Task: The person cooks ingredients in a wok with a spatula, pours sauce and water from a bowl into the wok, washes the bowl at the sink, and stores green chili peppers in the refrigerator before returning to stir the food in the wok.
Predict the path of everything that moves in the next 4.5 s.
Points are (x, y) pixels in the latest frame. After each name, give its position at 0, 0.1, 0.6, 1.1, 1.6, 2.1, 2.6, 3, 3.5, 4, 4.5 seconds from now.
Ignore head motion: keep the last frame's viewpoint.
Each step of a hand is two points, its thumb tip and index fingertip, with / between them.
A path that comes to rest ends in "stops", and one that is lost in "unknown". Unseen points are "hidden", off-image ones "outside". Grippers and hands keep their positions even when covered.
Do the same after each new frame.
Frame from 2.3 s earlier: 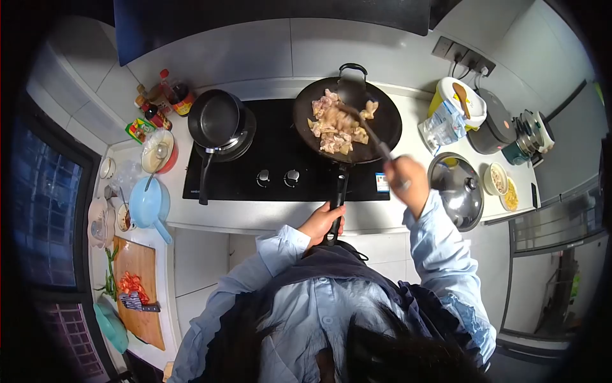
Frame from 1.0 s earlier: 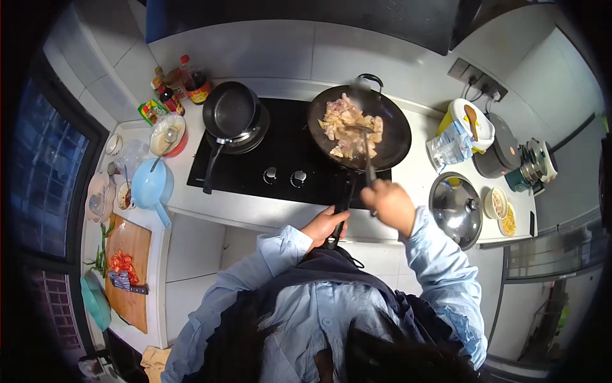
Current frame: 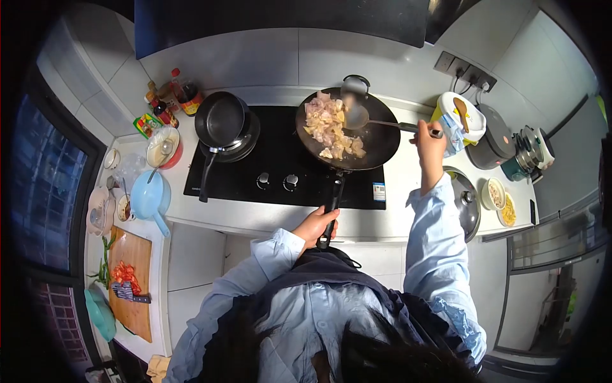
metal spatula: (390, 124) (400, 124) (381, 132) (372, 173) (378, 152) (341, 145) (362, 172) (353, 150) (353, 175) (356, 186) (354, 171)
small metal spoon: (125, 191) (125, 191) (125, 191) (125, 191) (125, 191) (125, 191) (125, 191) (125, 191) (125, 191) (125, 191) (139, 195)
right hand: (425, 119)/(424, 127) (437, 114)/(437, 123) (414, 134)/(411, 140) (393, 224)/(391, 217) (386, 182)/(385, 177) (350, 175)/(351, 171) (379, 217)/(376, 210) (365, 190)/(364, 185) (360, 210)/(356, 204) (377, 213)/(377, 187) (187, 185)/(175, 171)

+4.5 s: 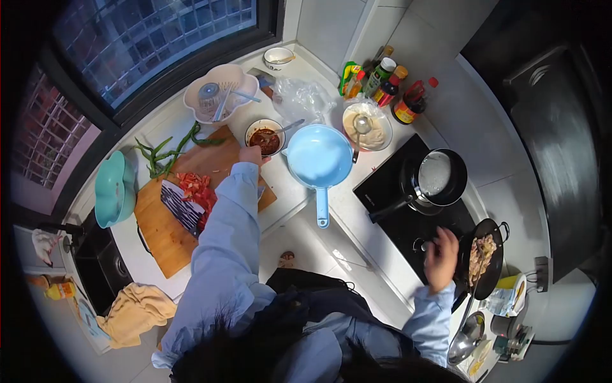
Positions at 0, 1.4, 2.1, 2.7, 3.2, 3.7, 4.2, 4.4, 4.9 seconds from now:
small white bowl with cow pattern: (265, 138) (488, 282) (502, 252) (515, 259) (519, 261) (511, 260) (507, 251) (505, 247) (476, 267)
small metal spoon: (286, 128) (495, 296) (498, 264) (505, 271) (510, 270) (505, 270) (502, 285) (509, 288) (486, 284)
left hand: (256, 148)/(255, 141) (484, 277)/(484, 261) (499, 253)/(508, 236) (505, 261)/(520, 252) (511, 259)/(527, 253) (504, 258)/(520, 250) (505, 248)/(514, 233) (503, 246)/(505, 230) (468, 262)/(470, 254)
right hand: (433, 247)/(440, 231) (499, 304)/(498, 300) (499, 273)/(501, 267) (505, 281)/(509, 274) (503, 286)/(509, 278) (496, 289)/(500, 279) (493, 300)/(497, 291) (506, 300)/(509, 294) (494, 289)/(494, 285)

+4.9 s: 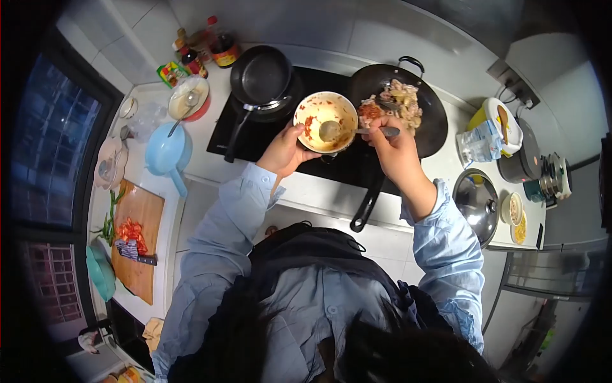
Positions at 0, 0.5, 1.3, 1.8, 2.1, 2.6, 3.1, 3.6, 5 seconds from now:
metal spatula: (389, 107) (389, 107) (392, 137) (392, 141) (416, 161) (474, 125) (446, 107) (459, 181) (423, 139)
small white bowl with cow pattern: (325, 123) (216, 181) (202, 158) stops
small metal spoon: (352, 131) (231, 178) (202, 146) stops
left hand: (302, 125)/(312, 115) (214, 188)/(222, 178) (194, 166)/(200, 164) (192, 167)/(196, 169) (198, 179)/(199, 180) (273, 189)/(271, 178) (379, 193)/(384, 195) stops
right hand: (370, 129)/(369, 123) (420, 210)/(436, 186) (396, 183)/(396, 174) (400, 182)/(400, 174) (435, 207)/(432, 199) (505, 119)/(504, 123) (469, 122)/(469, 123) (458, 234)/(456, 223) (424, 180)/(423, 173)

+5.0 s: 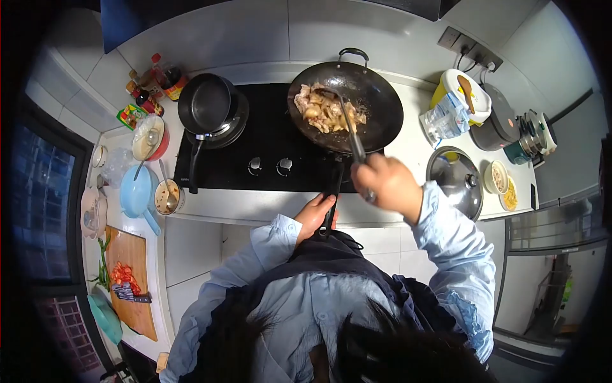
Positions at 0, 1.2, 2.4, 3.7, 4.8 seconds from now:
metal spatula: (352, 134) (329, 112) (425, 98) (378, 158) hidden
small white bowl with cow pattern: (168, 197) (168, 197) (168, 197) (168, 196) (170, 334)
small metal spoon: (166, 185) (166, 185) (166, 185) (171, 188) (171, 330)
left hand: (333, 196)/(340, 199) (326, 195)/(333, 199) (326, 194)/(334, 198) (175, 204)/(169, 205) (180, 347)/(172, 338)
right hand: (368, 177)/(364, 169) (346, 164)/(344, 157) (458, 69)/(461, 80) (392, 175)/(399, 176) (205, 318)/(195, 314)

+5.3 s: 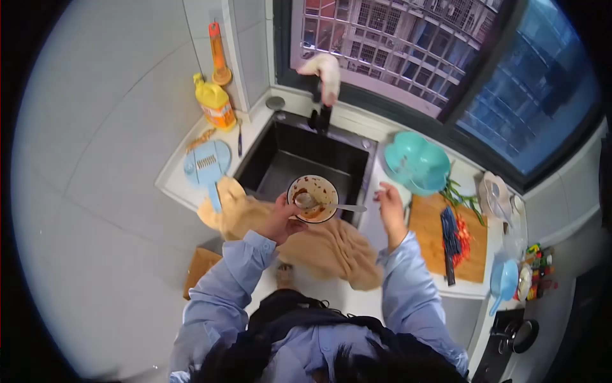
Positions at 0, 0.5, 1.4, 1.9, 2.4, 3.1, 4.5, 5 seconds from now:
small white bowl with cow pattern: (313, 199) (298, 94) (306, 100) (307, 104) (303, 106) (328, 112) hidden hidden
small metal spoon: (331, 205) (310, 95) (320, 101) (322, 105) (320, 107) (342, 114) hidden hidden
black faucet lever: (314, 121) (308, 107) (309, 109) (310, 112) (310, 107) hidden hidden hidden
left hand: (299, 213)/(299, 195) (293, 130)/(293, 125) (295, 137)/(296, 131) (296, 141)/(297, 135) (295, 142)/(295, 137) (310, 152)/(313, 143) (512, 382)/(512, 380) unknown
right hand: (378, 193)/(378, 185) (317, 118)/(316, 117) (313, 121)/(310, 125) (314, 134)/(312, 130) (310, 129)/(310, 123) (356, 160)/(357, 150) unknown

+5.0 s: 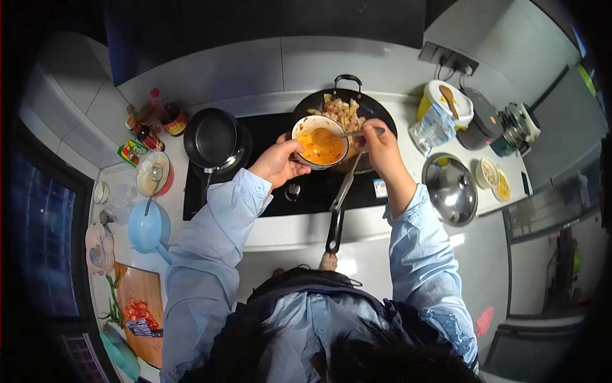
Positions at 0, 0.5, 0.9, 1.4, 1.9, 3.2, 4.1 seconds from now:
small white bowl with cow pattern: (319, 142) (332, 107) (335, 109) (354, 122) (357, 115) (337, 125) (338, 119)
small metal spoon: (346, 135) (361, 103) (373, 104) (383, 106) (394, 95) (366, 111) (359, 107)
left hand: (301, 148)/(301, 136) (324, 106)/(318, 102) (329, 103)/(320, 100) (340, 109)/(347, 118) (342, 109)/(350, 116) (325, 109)/(325, 117) (331, 109)/(327, 104)
right hand: (365, 126)/(359, 129) (374, 93)/(372, 96) (386, 96)/(384, 98) (391, 98)/(391, 99) (403, 94)/(402, 94) (379, 115)/(371, 111) (375, 118)/(371, 114)

